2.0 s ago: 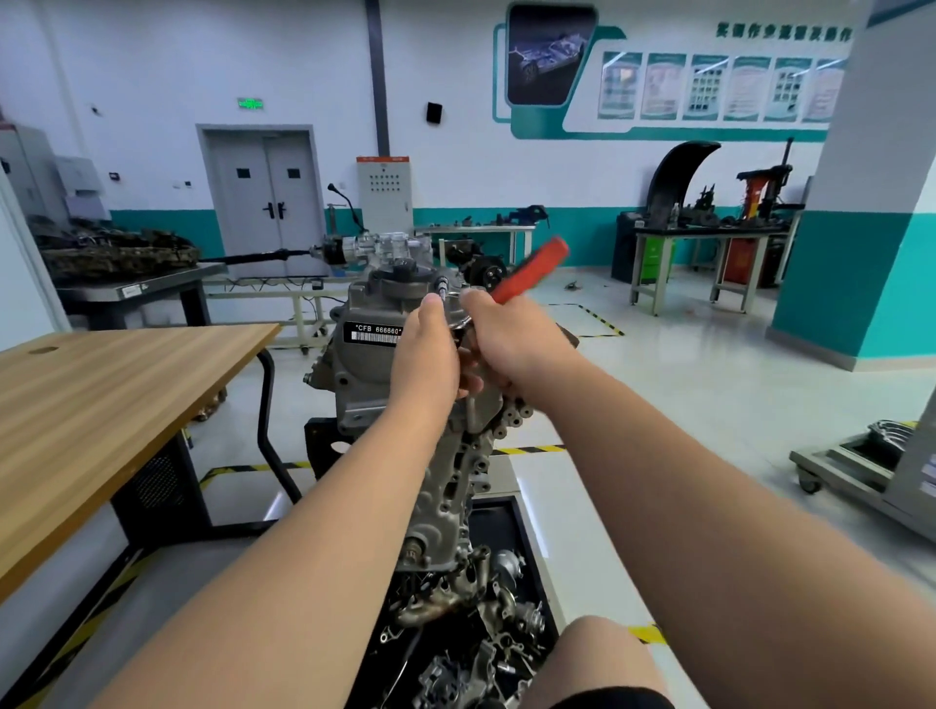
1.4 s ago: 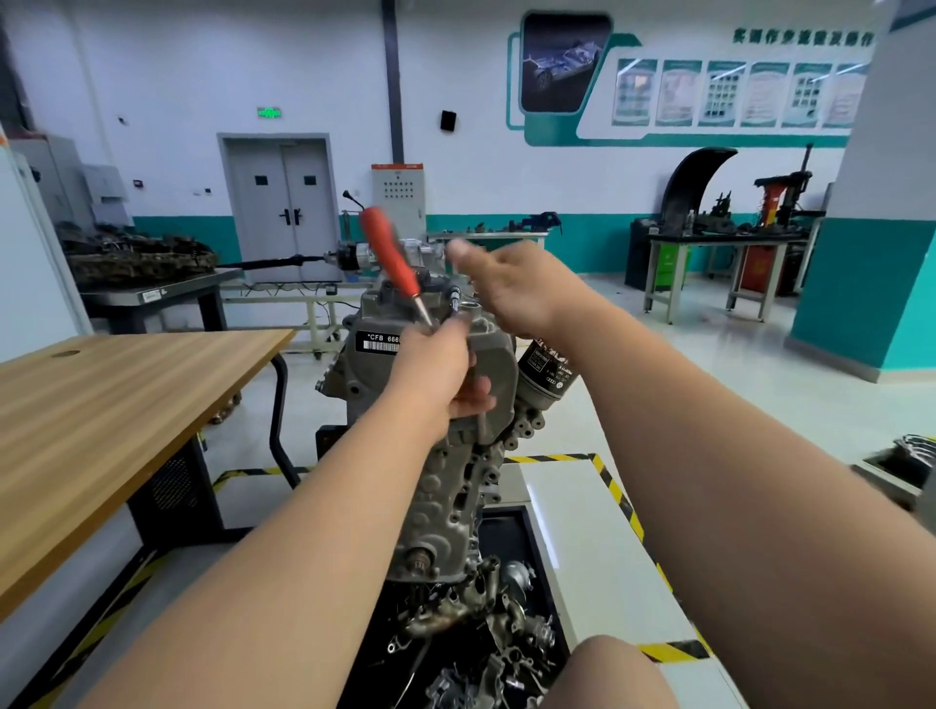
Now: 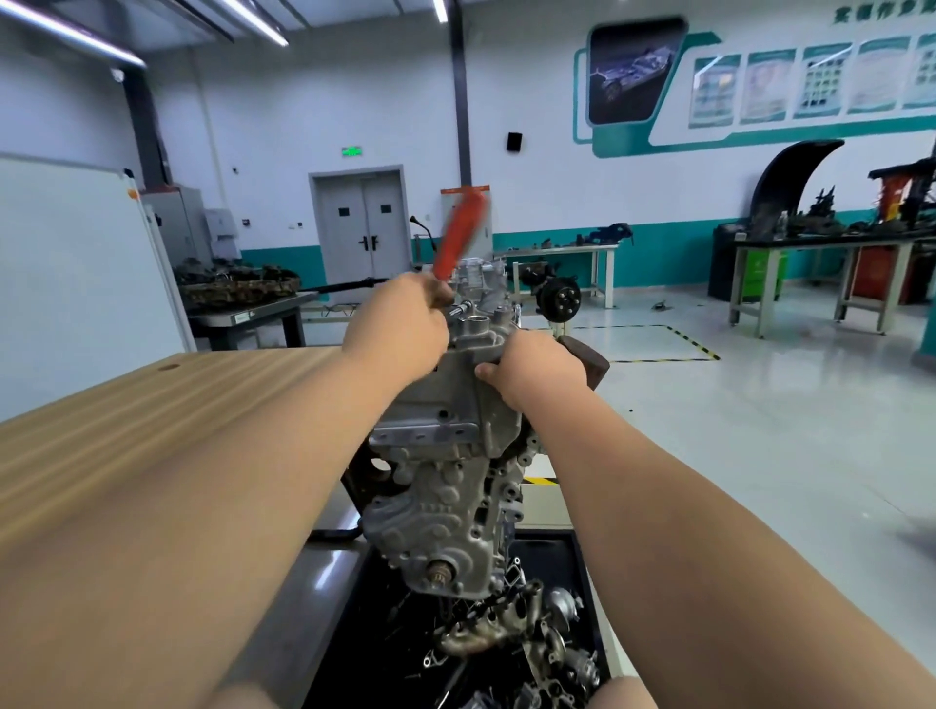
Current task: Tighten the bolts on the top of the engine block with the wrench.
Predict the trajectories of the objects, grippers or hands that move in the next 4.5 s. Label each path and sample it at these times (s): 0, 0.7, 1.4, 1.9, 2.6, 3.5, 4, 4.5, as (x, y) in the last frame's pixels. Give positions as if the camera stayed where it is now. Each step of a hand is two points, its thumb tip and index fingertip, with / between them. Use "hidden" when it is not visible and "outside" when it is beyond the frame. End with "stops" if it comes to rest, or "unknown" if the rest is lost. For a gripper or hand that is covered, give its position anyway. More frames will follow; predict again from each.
red-handled ratchet wrench with socket extension: (442, 279) (356, 334) (485, 314) (415, 289) (370, 329) (395, 302) (502, 349) (376, 336)
left hand: (431, 309)/(453, 296) (407, 312)/(415, 312) (471, 316)/(486, 317) (447, 310)/(453, 295) (415, 313)/(421, 313) (424, 306)/(434, 307) (465, 341)/(494, 331) (423, 330)/(435, 323)
right hand: (482, 367)/(510, 370) (495, 380)/(520, 388) (503, 387)/(514, 391) (496, 387)/(511, 398) (500, 390)/(514, 402) (500, 392)/(509, 403) (472, 392)/(472, 391) (493, 392)/(495, 402)

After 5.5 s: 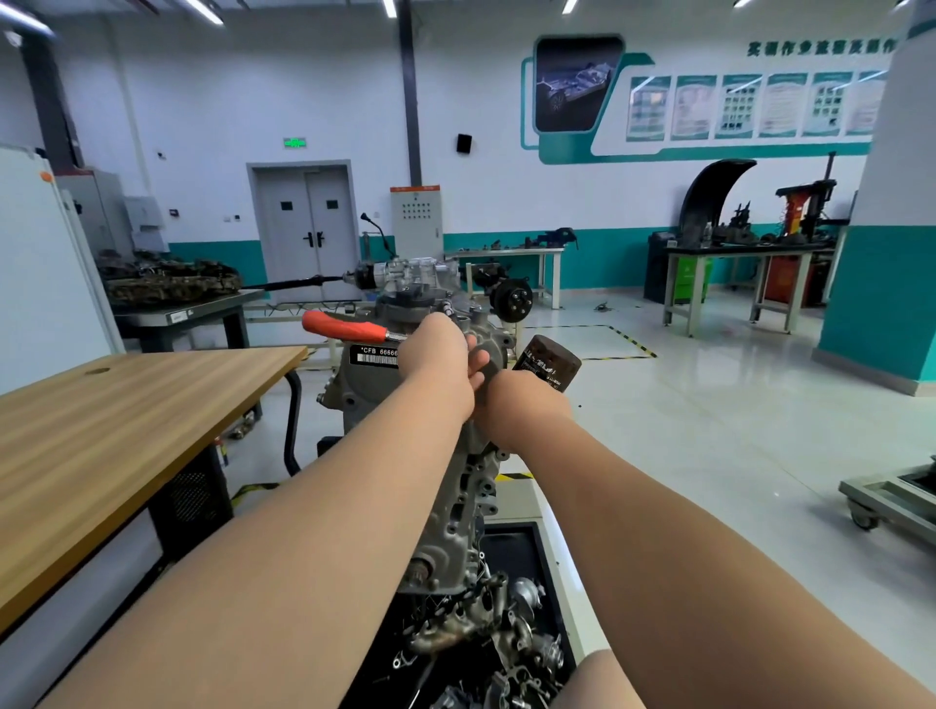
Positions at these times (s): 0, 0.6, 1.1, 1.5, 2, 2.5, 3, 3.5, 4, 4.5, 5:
red-handled ratchet wrench with socket extension: (389, 335) (475, 346) (359, 304) (471, 345) (380, 313) (469, 306) (457, 297) (345, 323) (485, 329) (361, 317) (483, 369)
left hand: (450, 333)/(460, 329) (453, 340)/(447, 308) (436, 316)/(446, 336) (418, 344)/(446, 292) (450, 331)/(452, 337) (458, 319)/(428, 309) (429, 342)/(435, 324) (402, 327)/(437, 334) (423, 330)/(433, 271) (428, 315)/(456, 317) (431, 347)/(437, 298)
right hand: (491, 414)/(499, 418) (485, 427)/(496, 436) (467, 401)/(485, 408) (483, 404)/(499, 414) (480, 410)/(495, 416) (490, 414)/(506, 424) (501, 425)/(510, 435) (488, 420)/(497, 432) (488, 437)/(502, 449) (489, 428)/(508, 445) (509, 439)/(515, 449)

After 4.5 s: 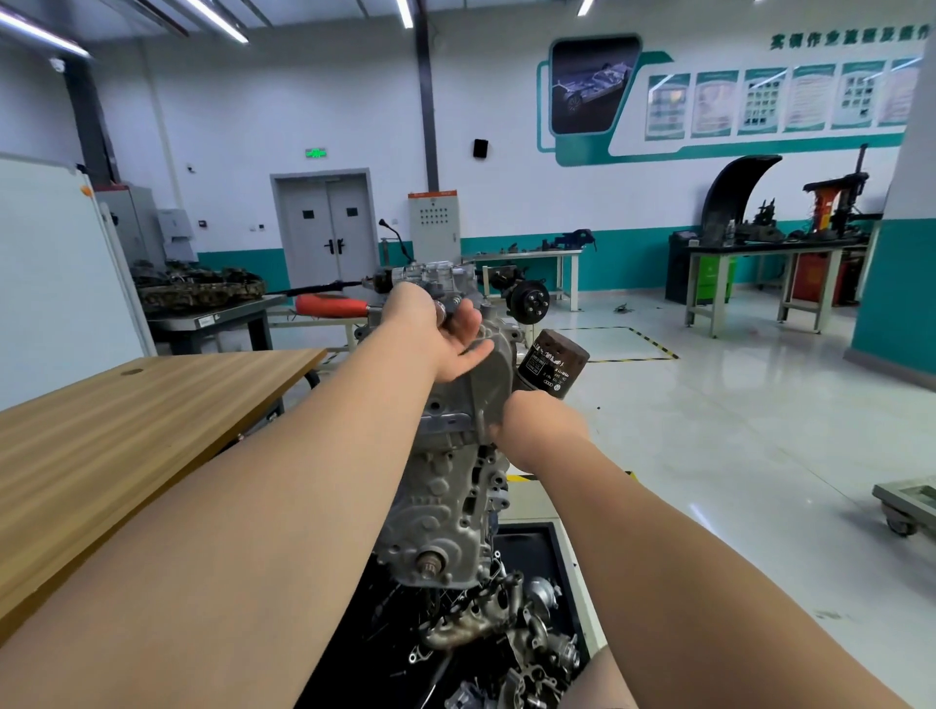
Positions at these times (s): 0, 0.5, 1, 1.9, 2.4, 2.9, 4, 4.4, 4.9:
red-handled ratchet wrench with socket extension: (371, 310) (489, 361) (391, 291) (363, 308) (440, 286) (499, 356) (494, 328) (442, 302) (495, 353)
left hand: (435, 308)/(463, 310) (438, 339)/(445, 292) (444, 310)/(451, 325) (420, 324)/(429, 331) (458, 315)/(435, 313) (454, 317)/(477, 331) (446, 322)/(464, 325) (446, 314)/(466, 310) (445, 312)/(483, 319)
right hand: (496, 419)/(514, 435) (517, 430)/(522, 439) (510, 436)/(512, 442) (485, 361)/(501, 390) (408, 271)/(440, 315) (500, 328)/(478, 364) (478, 303)/(472, 355) (412, 285)/(449, 333) (489, 331)/(474, 371)

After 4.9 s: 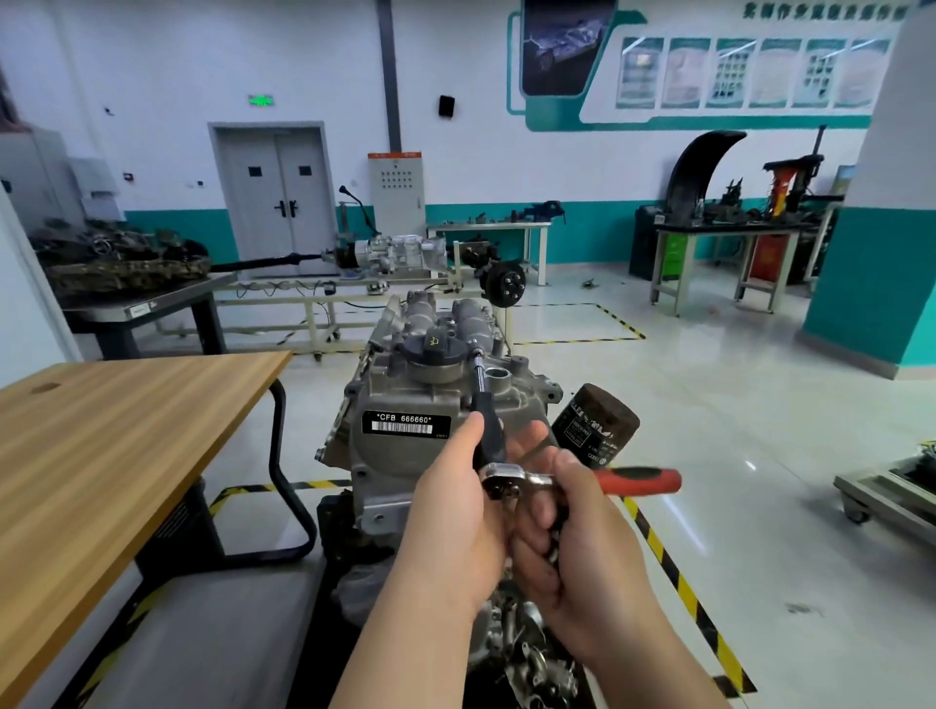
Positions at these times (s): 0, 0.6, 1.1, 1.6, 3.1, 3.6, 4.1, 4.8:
red-handled ratchet wrench with socket extension: (570, 481) (562, 445) (568, 443) (585, 405) (592, 407) (519, 367) (509, 349) (593, 409)
left hand: (490, 407)/(552, 430) (492, 423)/(514, 415) (487, 334)/(486, 323) (470, 339)/(479, 349) (482, 370)/(478, 353) (460, 370)/(469, 351) (478, 365)/(477, 357) (486, 368)/(475, 350)
right hand: (555, 442)/(546, 514) (545, 424)/(544, 505) (545, 413)/(551, 505) (564, 375)/(593, 449) (470, 398)/(500, 495) (460, 423)/(489, 484) (473, 412)/(523, 455) (496, 395)/(495, 464)

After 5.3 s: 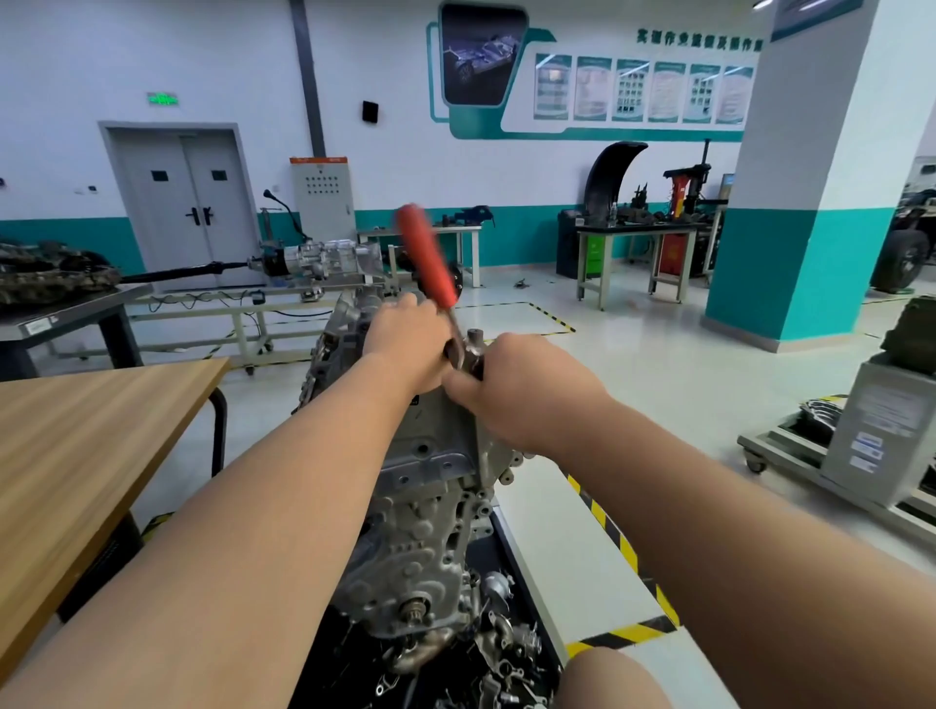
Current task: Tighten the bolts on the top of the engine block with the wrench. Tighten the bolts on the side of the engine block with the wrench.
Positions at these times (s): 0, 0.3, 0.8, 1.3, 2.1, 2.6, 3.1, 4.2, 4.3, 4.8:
red-handled ratchet wrench with socket extension: (450, 314) (563, 365) (419, 345) (549, 330) (507, 451) (351, 600) hidden hidden hidden hidden
small dark bolt: hidden hidden hidden hidden hidden hidden hidden (407, 563) (400, 556) (347, 381)
left hand: (435, 339)/(428, 328) (447, 339)/(432, 325) (440, 337)/(432, 330) (444, 336)/(433, 326) (380, 426)/(411, 436) (287, 545)/(318, 550) unknown
right hand: (444, 361)/(496, 391) (489, 350)/(484, 394) (451, 367)/(492, 371) (472, 350)/(480, 400) (428, 520)/(460, 573) (469, 582)/(454, 584) (385, 524)/(382, 541) (405, 538)/(388, 564) (392, 522)/(378, 549) (353, 374)/(333, 386)

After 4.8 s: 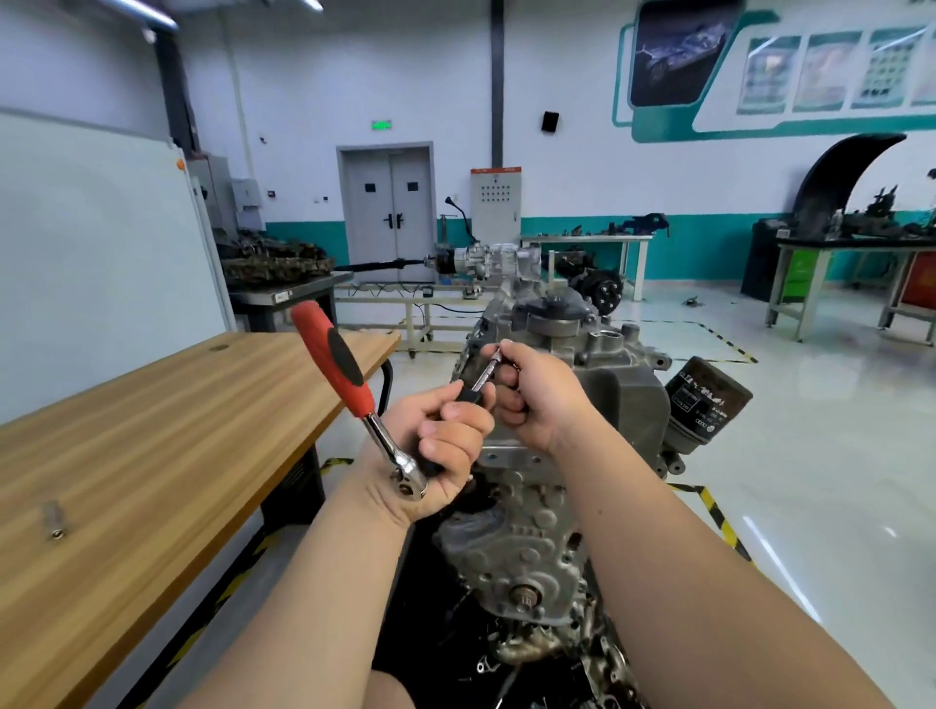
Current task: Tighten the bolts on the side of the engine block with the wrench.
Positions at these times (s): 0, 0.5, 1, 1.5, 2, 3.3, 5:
red-handled ratchet wrench with socket extension: hidden (399, 530) (411, 563) (400, 560) (377, 596) hidden (381, 541)
small dark bolt: (499, 352) (484, 404) (500, 429) (494, 443) (489, 450) (503, 401) hidden
right hand: (505, 347)/(486, 354) (531, 395)/(514, 414) (525, 391)/(512, 416) (526, 406)/(512, 415) (523, 435)/(522, 453) (497, 382)/(493, 391) (435, 414)/(397, 443)

